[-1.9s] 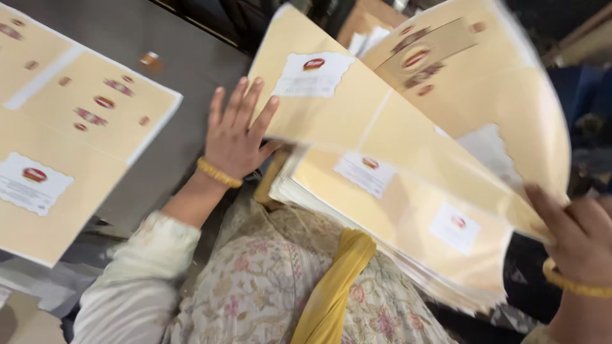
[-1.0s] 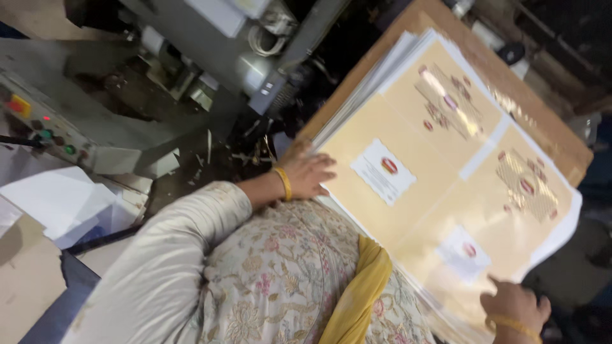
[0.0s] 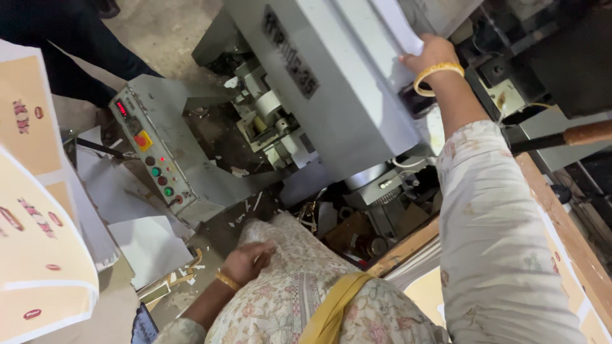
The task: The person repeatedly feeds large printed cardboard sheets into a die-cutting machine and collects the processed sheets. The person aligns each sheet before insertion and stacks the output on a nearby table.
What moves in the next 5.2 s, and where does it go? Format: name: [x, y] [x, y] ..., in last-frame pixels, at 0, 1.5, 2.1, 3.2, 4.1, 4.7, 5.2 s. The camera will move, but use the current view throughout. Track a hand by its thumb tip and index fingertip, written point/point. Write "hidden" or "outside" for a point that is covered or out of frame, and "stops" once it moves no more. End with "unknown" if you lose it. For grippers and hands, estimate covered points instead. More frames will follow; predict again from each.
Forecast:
cream printed cardboard sheet: [397, 24] outside outside outside hidden hidden hidden
cream printed cardboard sheet: [33, 239] hidden hidden [368, 52] outside [545, 289] [545, 289]
left hand: [268, 255]/[271, 247] [362, 297]/[385, 272] [306, 260]/[315, 240] [307, 233]/[313, 216] [367, 292]/[374, 287] [350, 296]/[365, 280] [259, 254]/[261, 242]
right hand: [404, 56]/[421, 42] outside [416, 237]/[419, 221] [449, 104]/[457, 98] outside outside/[470, 332] [417, 70]/[437, 28]

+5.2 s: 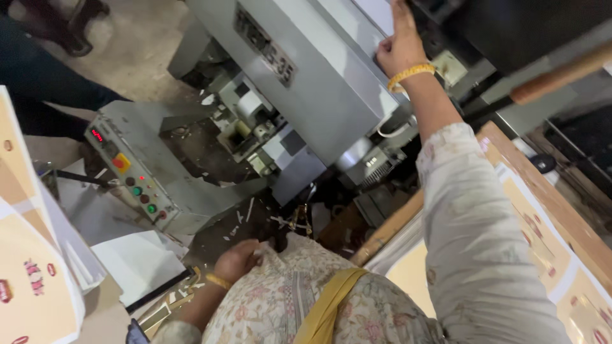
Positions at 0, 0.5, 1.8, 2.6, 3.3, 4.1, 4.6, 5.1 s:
cream printed cardboard sheet: [378, 13] [349, 36] [529, 310] [548, 292] [548, 292] [548, 292] hidden hidden
cream printed cardboard sheet: hidden [33, 213] [33, 213] [222, 109] [351, 38] [588, 315] [519, 316] [520, 324]
cream printed cardboard sheet: hidden hidden hidden hidden [57, 196] [57, 196] [57, 196] [141, 144]
left hand: [260, 258]/[261, 246] [264, 253]/[268, 244] [364, 280]/[378, 252] [268, 247]/[269, 234] [266, 234]/[268, 223] [385, 243]/[398, 243] [360, 284]/[371, 260] [338, 267]/[343, 247]
right hand: [388, 51]/[400, 7] [377, 54]/[386, 43] outside [383, 119]/[394, 82] [380, 37]/[390, 32] outside outside [441, 270]/[445, 261]

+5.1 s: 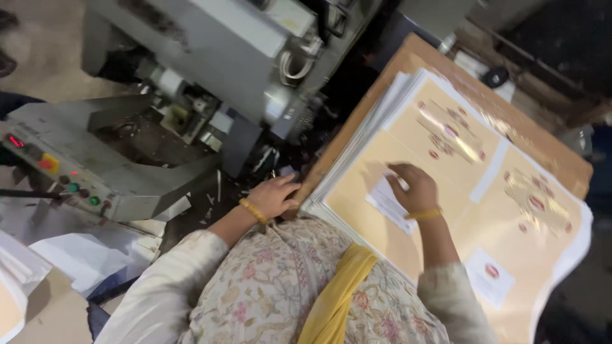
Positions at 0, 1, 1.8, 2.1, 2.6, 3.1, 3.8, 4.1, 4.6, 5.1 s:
cream printed cardboard sheet: [34, 106] outside [527, 177] [480, 199] [467, 180] [467, 180] [467, 180] [467, 180] [467, 180] hidden
cream printed cardboard sheet: hidden [4, 145] [4, 145] [4, 145] [4, 145] [4, 145] outside outside [504, 180] [463, 199]
left hand: [296, 204]/[298, 185] [214, 183]/[215, 175] [334, 170]/[347, 168] [326, 199]/[339, 187] [313, 211]/[324, 183] [210, 207]/[208, 195] [221, 193]/[222, 184] [230, 132]/[214, 97] [335, 187]/[335, 186] [318, 218]/[327, 203]
right hand: [390, 178]/[393, 169] outside outside/[573, 325] [504, 343]/[506, 323] [461, 231]/[462, 223] [296, 27]/outside outside [414, 46]/[384, 33] [569, 338]/[564, 320] [500, 343]/[491, 332]

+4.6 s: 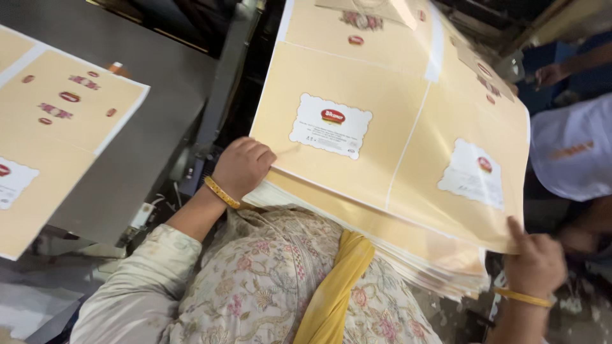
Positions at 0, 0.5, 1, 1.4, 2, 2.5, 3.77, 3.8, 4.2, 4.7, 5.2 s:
cream printed cardboard sheet: [416, 105] [397, 137] [382, 142] [382, 142] [382, 142] [382, 142] hidden hidden hidden hidden hidden
cream printed cardboard sheet: [53, 124] [53, 124] [53, 124] [53, 124] outside [352, 135] [398, 162] stops
cream printed cardboard sheet: hidden hidden hidden hidden outside outside hidden hidden hidden [170, 1] [285, 69]
left hand: [267, 159]/[267, 158] [270, 196]/[275, 179] [208, 194]/[208, 175] [148, 228]/[145, 217] [144, 199]/[138, 185] [163, 137]/[144, 109] [283, 218]/[284, 185] [284, 220]/[285, 184] [229, 220]/[229, 199] [158, 276]/[158, 275] [65, 171]/[5, 159]
right hand: [518, 237]/[511, 222] [468, 260]/[459, 254] [303, 113]/[291, 103] outside outside [558, 205]/[547, 181] [465, 289]/[458, 267] [464, 279]/[460, 257] [201, 43]/outside [201, 38]/[214, 19] [325, 135]/[326, 119]

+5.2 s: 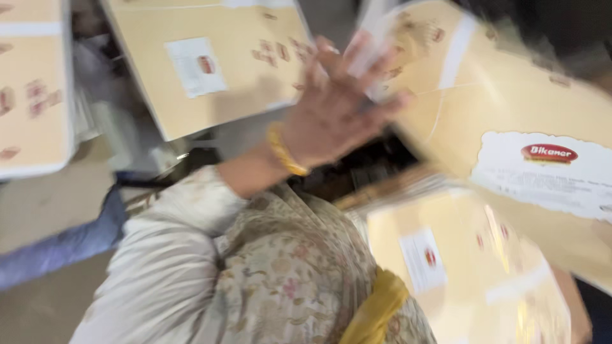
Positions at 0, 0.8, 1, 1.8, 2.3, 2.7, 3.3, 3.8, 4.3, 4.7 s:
cream printed cardboard sheet: [488, 124] [508, 232] [529, 224] [529, 224] [529, 224] [529, 224] hidden hidden hidden hidden
cream printed cardboard sheet: [210, 57] [210, 57] [210, 57] [210, 57] outside [569, 100] [544, 254] [524, 237] stops
left hand: [376, 113]/[408, 98] [369, 191]/[388, 177] [377, 203]/[394, 184] [265, 161]/[265, 148] [282, 143]/[287, 130] [414, 76]/[441, 26] [385, 182]/[400, 183] [366, 204]/[384, 183] [283, 151]/[286, 136] [262, 171]/[262, 161]
right hand: [497, 206]/[508, 195] outside outside outside outside outside outside [499, 327]/[502, 329] [433, 50]/[454, 13] outside

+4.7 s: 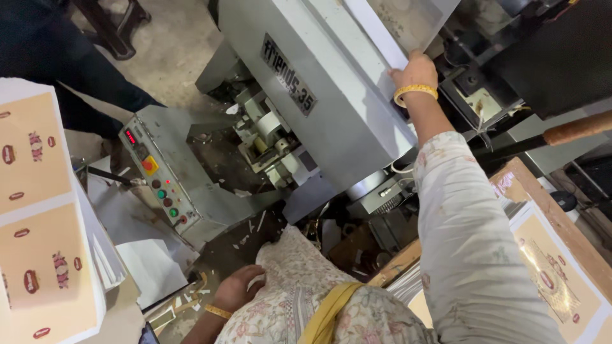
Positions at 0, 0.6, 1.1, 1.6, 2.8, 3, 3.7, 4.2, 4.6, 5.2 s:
cream printed cardboard sheet: [378, 33] [436, 172] outside outside [542, 260] [542, 260] [542, 260] hidden hidden hidden
cream printed cardboard sheet: hidden [199, 123] [199, 123] [199, 123] [386, 32] [357, 65] [575, 322] [529, 342] [517, 325] [517, 325]
left hand: [263, 283]/[262, 271] [343, 232]/[351, 205] [410, 286]/[417, 283] [368, 291]/[378, 274] [258, 268]/[259, 257] [265, 257]/[267, 245] [390, 272]/[408, 263] [376, 306]/[390, 292] [361, 306]/[379, 287] [251, 254]/[253, 243]
right hand: [391, 70]/[412, 56] [525, 212]/[521, 207] outside outside [391, 63]/[411, 52] [386, 74]/[393, 67] outside outside outside [387, 102]/[407, 65]

